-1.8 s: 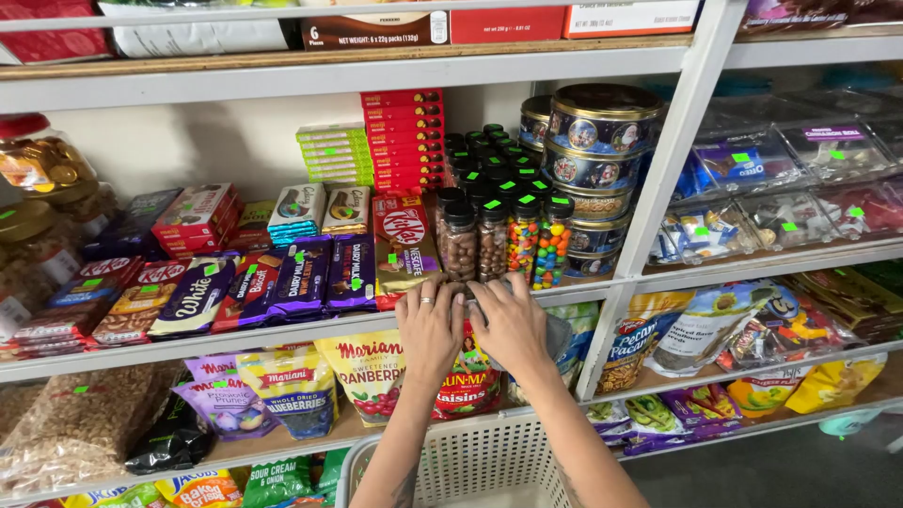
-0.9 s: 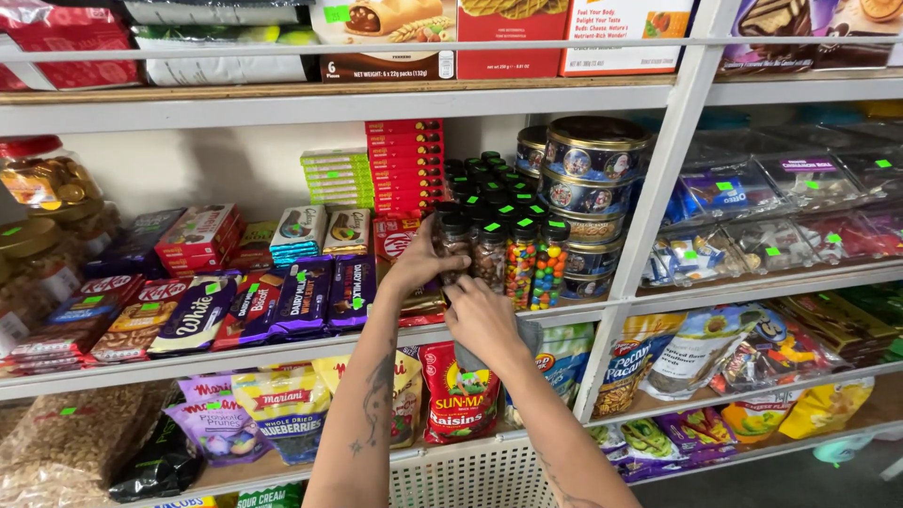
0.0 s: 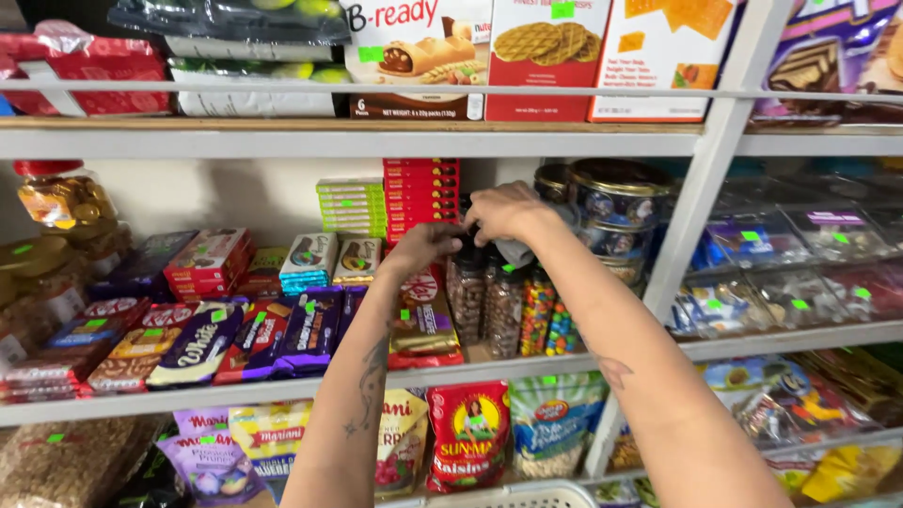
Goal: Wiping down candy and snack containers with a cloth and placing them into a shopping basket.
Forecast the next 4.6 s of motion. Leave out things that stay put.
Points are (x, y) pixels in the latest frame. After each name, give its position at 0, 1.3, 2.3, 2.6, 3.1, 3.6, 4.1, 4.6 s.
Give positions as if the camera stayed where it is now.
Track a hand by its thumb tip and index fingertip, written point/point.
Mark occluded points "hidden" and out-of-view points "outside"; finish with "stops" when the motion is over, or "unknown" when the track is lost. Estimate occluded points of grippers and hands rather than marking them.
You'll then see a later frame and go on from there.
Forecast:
gray cloth: (516, 250) (471, 202) (475, 218) (474, 215) (480, 212) (574, 316) outside outside
black-lidded jar of chocolate balls: (463, 234) (442, 221) (448, 235) (450, 231) (446, 230) hidden hidden hidden
left hand: (461, 247)/(462, 232) (439, 201)/(430, 174) (453, 239)/(441, 226) (452, 236)/(442, 222) (452, 246)/(431, 228) (440, 330)/(431, 329) outside outside
right hand: (475, 244)/(473, 234) (446, 217)/(451, 201) (450, 220)/(447, 200) (453, 215)/(451, 198) (460, 208)/(448, 202) (451, 335)/(474, 309) outside outside

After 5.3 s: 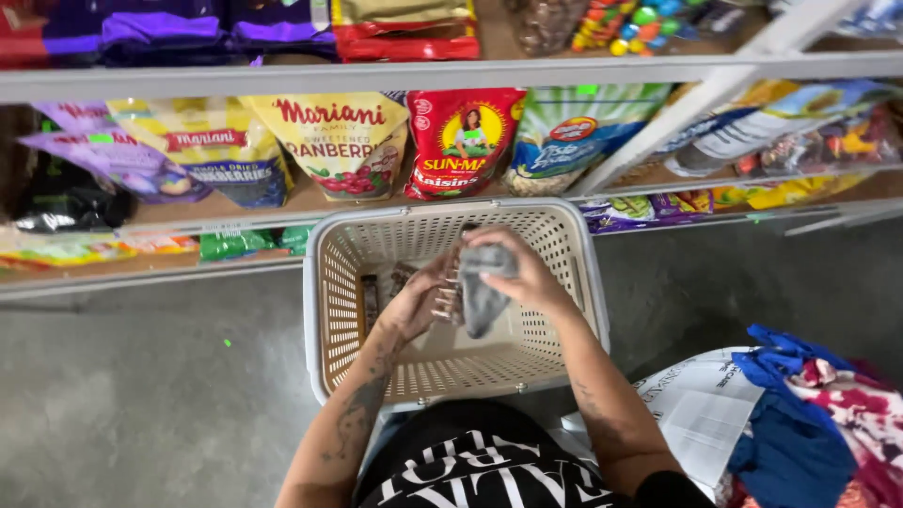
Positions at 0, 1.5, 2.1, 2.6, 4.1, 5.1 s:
gray cloth: (483, 285) (464, 255) (481, 268) (463, 283) (454, 282) (481, 255)
black-lidded jar of chocolate balls: (450, 286) (446, 230) (473, 249) (446, 256) (438, 243) (457, 256)
left hand: (450, 278)/(460, 246) (425, 218)/(441, 186) (446, 214)/(444, 182) (411, 208)/(427, 171) (418, 195)/(417, 171) (422, 208)/(442, 171)
right hand: (478, 277)/(470, 245) (434, 271)/(455, 230) (484, 192)/(467, 169) (472, 218)/(452, 201) (436, 279)/(452, 242) (475, 192)/(446, 197)

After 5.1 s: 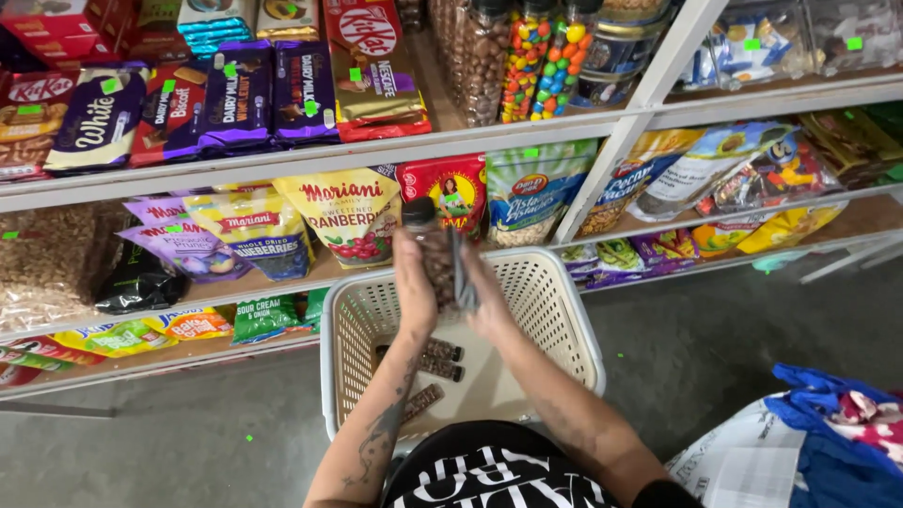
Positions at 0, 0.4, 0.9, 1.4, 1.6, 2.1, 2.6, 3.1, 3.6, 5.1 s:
gray cloth: (463, 275) (465, 264) (469, 243) (466, 260) (472, 253) (491, 239) (487, 246) (460, 291) (499, 291) hidden
black-lidded jar of chocolate balls: (430, 254) (411, 253) (445, 253) (448, 249) (446, 252) (459, 284) (460, 271) (440, 251) (471, 277) outside
left hand: (410, 239)/(426, 216) (374, 229)/(435, 243) (451, 272)/(444, 238) (442, 253)/(427, 233) (443, 254)/(452, 242) (443, 251)/(443, 243) (478, 294)/(463, 256) (428, 246)/(438, 227) (464, 269)/(465, 254) (410, 0)/outside
right hand: (448, 222)/(432, 237) (456, 245)/(457, 248) (440, 231)/(463, 203) (433, 237)/(452, 213) (448, 232)/(460, 217) (478, 214)/(472, 214) (461, 221)/(458, 214) (449, 279)/(458, 268) (496, 268)/(504, 265) outside

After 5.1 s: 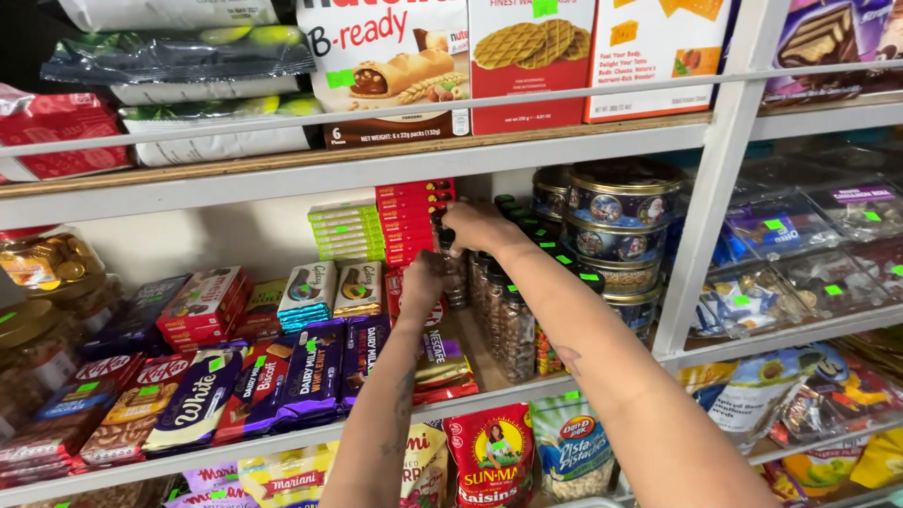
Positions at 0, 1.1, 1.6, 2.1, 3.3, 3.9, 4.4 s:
black-lidded jar of chocolate balls: (451, 261) (458, 301) hidden hidden hidden hidden hidden
left hand: (461, 284)/(442, 265) (496, 448)/(481, 452) outside outside outside outside outside
right hand: (449, 257)/(444, 226) (516, 500)/(522, 493) outside outside outside/(498, 495) outside/(517, 490) (558, 502)/(538, 505)

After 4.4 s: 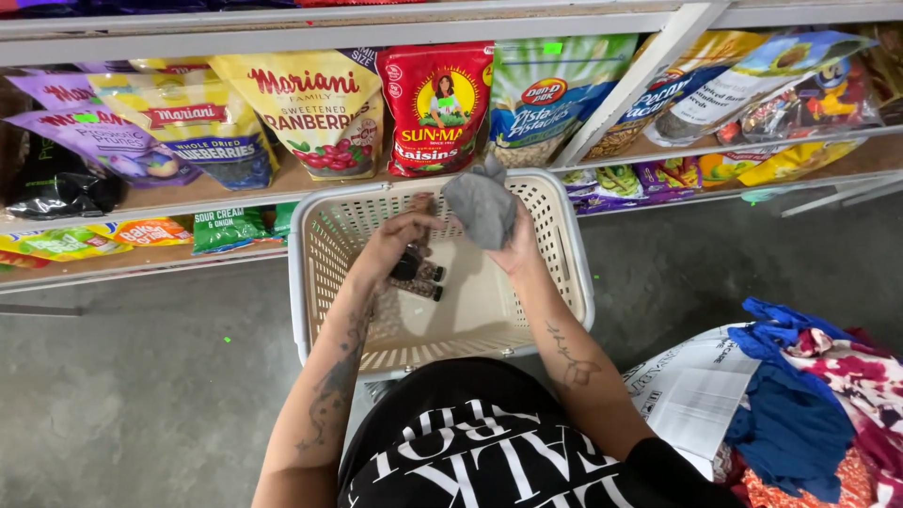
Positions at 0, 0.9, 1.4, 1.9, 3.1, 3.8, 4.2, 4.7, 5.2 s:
gray cloth: (481, 206) (447, 254) (466, 293) (435, 309) (407, 203) (426, 218) (414, 214) (409, 218) (408, 221)
black-lidded jar of chocolate balls: (413, 243) (412, 222) (368, 233) (354, 238) (382, 155) (399, 169) stops
left hand: (422, 227)/(441, 217) (429, 227)/(407, 228) (392, 251)/(370, 247) (377, 244)/(363, 244) (390, 176)/(385, 156) (389, 172)/(386, 172) (397, 169)/(399, 162) (390, 183)/(400, 168) (390, 185)/(398, 175)
right hand: (503, 178)/(480, 179) (436, 239)/(432, 227) (446, 302)/(433, 300) (421, 311)/(418, 303) (403, 179)/(414, 153) (423, 174)/(421, 160) (422, 185)/(421, 165) (410, 182)/(415, 176) (414, 189)/(415, 186)

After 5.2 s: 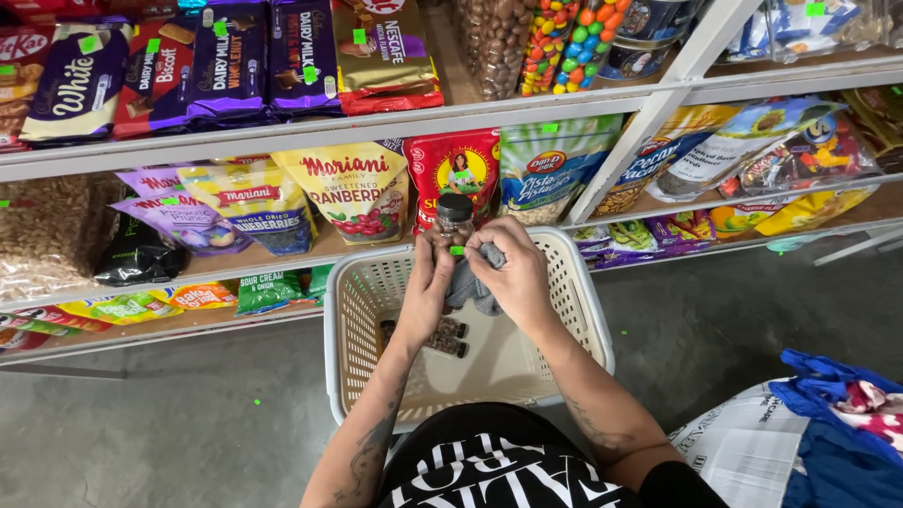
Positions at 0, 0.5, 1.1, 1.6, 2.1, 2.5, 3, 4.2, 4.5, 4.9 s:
gray cloth: (473, 282) (480, 286) (476, 281) (471, 280) (476, 285) (473, 286) (514, 283) (514, 292) (509, 292) (510, 299)
black-lidded jar of chocolate balls: (451, 231) (454, 235) (453, 230) (451, 226) (454, 233) (452, 233) (464, 253) (468, 261) (476, 261) (478, 261)
small green price sticker: (456, 251) (457, 251) (458, 251) (459, 248) (460, 256) (460, 256) (484, 255) stops
left hand: (446, 249)/(450, 239) (451, 251)/(453, 246) (446, 245)/(452, 232) (443, 246)/(453, 238) (444, 252)/(455, 241) (448, 252)/(451, 234) (468, 281)/(458, 228) (475, 285)/(479, 248) (472, 288)/(463, 238) (477, 287)/(457, 225)
right hand: (468, 251)/(470, 249) (461, 258)/(479, 231) (462, 257)/(477, 234) (466, 253)/(470, 238) (467, 257)/(473, 249) (471, 264)/(473, 264) (492, 255)/(492, 232) (484, 249)/(476, 234) (492, 244)/(488, 244) (491, 257)/(486, 240)

